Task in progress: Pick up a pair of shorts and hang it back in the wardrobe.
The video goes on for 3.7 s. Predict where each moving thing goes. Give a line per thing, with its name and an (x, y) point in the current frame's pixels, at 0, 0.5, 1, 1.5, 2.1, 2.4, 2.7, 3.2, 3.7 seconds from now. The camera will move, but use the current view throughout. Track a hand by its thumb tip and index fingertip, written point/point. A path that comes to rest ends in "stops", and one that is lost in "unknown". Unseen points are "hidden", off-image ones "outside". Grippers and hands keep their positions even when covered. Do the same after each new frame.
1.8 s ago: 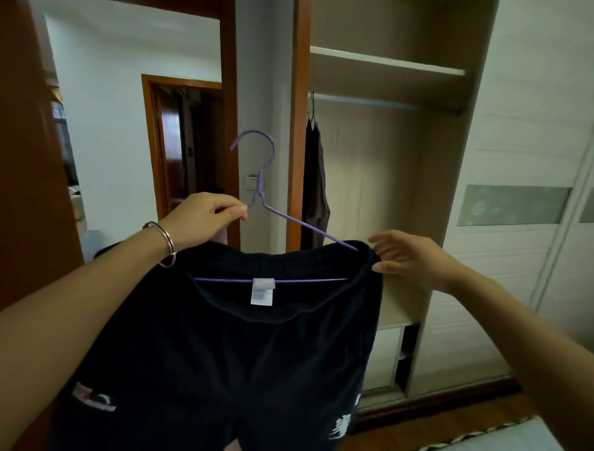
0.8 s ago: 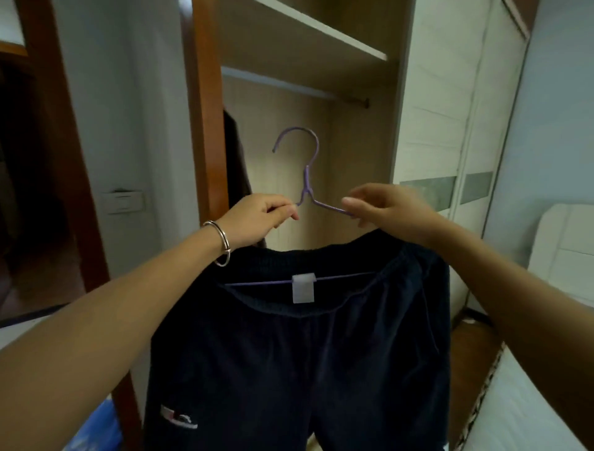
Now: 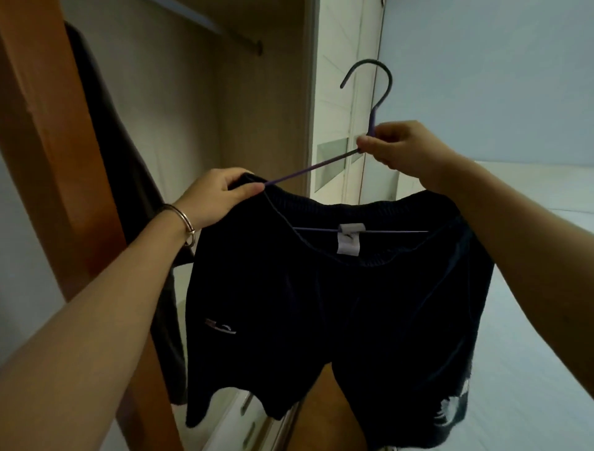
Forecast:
navy shorts on a purple hanger: (334, 307) (332, 275) (287, 204) (241, 177) (219, 154) (221, 137) (225, 118) (227, 116) (229, 131)
left hand: (264, 183)/(269, 185) (274, 169)/(276, 180) (262, 136)/(266, 142) (203, 102)/(209, 104) (188, 87)/(195, 89) (190, 72)/(200, 73) (196, 38)/(204, 38) (192, 42)/(199, 39) (205, 50)/(206, 56)
right hand: (354, 136)/(356, 152) (331, 143)/(333, 153) (283, 131)/(281, 138) (247, 116)/(245, 125) (199, 100)/(205, 109) (221, 89)/(207, 83) (228, 68)/(223, 56) (228, 61)/(226, 56) (237, 69)/(236, 74)

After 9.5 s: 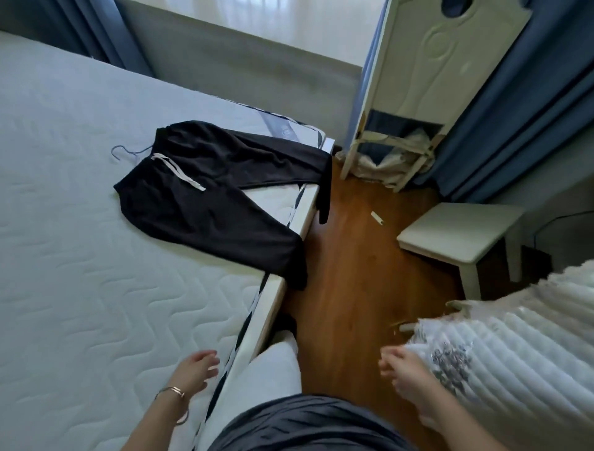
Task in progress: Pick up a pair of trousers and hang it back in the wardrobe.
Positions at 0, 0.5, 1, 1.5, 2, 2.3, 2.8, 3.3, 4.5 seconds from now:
black drawstring trousers on a purple hanger: (218, 191) (218, 191) (218, 191) (218, 191) (218, 191) (216, 190) (212, 182) (211, 108) outside
left hand: (212, 356)/(218, 354) (242, 259)/(245, 261) (286, 225)/(287, 229) (234, 200)/(233, 203) (199, 190)/(178, 196) (199, 195)/(185, 209) (199, 194)/(185, 206) (81, 91)/(79, 113) unknown
right hand: (384, 358)/(377, 357) (392, 245)/(388, 249) (379, 149)/(376, 155) (303, 138)/(300, 143) (200, 135)/(195, 137) (152, 141)/(144, 138) (135, 131)/(135, 136) (121, 31)/(115, 40) unknown

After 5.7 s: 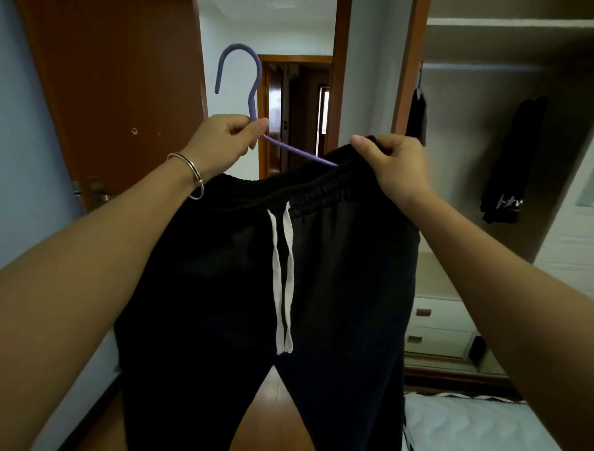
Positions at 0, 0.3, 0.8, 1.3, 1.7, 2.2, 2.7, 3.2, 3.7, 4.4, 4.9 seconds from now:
black drawstring trousers on a purple hanger: (274, 335) (266, 274) (297, 236) (347, 201) (376, 183) (427, 183) (462, 181) (457, 178) (487, 165) (512, 146) (502, 133)
left hand: (269, 117)/(260, 146) (271, 111)/(268, 137) (307, 142)/(307, 133) (338, 155)/(338, 158) (382, 143)/(383, 146) (455, 143)/(457, 140) (508, 132)/(516, 136) (512, 122)/(521, 123) (520, 107)/(527, 103) (512, 99)/(509, 101) (508, 104)/(503, 97)
right hand: (349, 134)/(350, 154) (322, 132)/(319, 132) (320, 134)/(321, 142) (375, 133)/(376, 142) (419, 126)/(416, 134) (492, 120)/(485, 131) (515, 121)/(518, 130) (508, 134)/(532, 149) (545, 115)/(555, 121) (545, 112)/(541, 114) (530, 92)/(528, 96)

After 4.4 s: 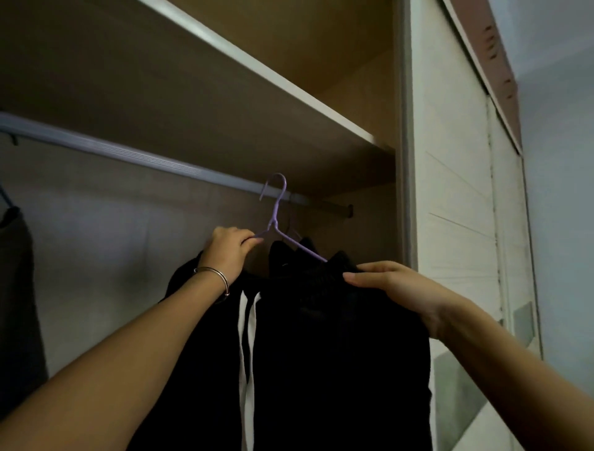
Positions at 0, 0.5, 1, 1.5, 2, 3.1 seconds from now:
black drawstring trousers on a purple hanger: (292, 381) (259, 320) (285, 316) (309, 329) (312, 380) (301, 397)
left hand: (259, 238)/(253, 240) (254, 247)/(243, 233) (293, 275)/(294, 260) (313, 272)/(307, 262) (346, 352)/(311, 304) outside
right hand: (342, 277)/(331, 280) (287, 225)/(285, 233) (294, 237)/(299, 238) (319, 239)/(320, 242) (316, 256)/(315, 255) outside/(327, 443)

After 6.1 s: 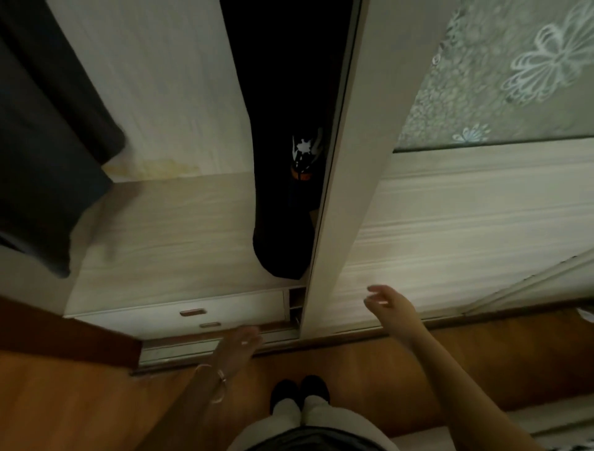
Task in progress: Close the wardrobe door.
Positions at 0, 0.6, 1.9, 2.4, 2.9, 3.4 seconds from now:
white sliding wardrobe door with floral glass band: (473, 121) (504, 86) (122, 48) outside outside outside
left hand: (278, 331)/(265, 324) (324, 253)/(316, 232) (62, 240)/outside outside outside outside
right hand: (365, 300)/(366, 290) (344, 251)/(343, 253) (15, 193)/outside outside outside outside

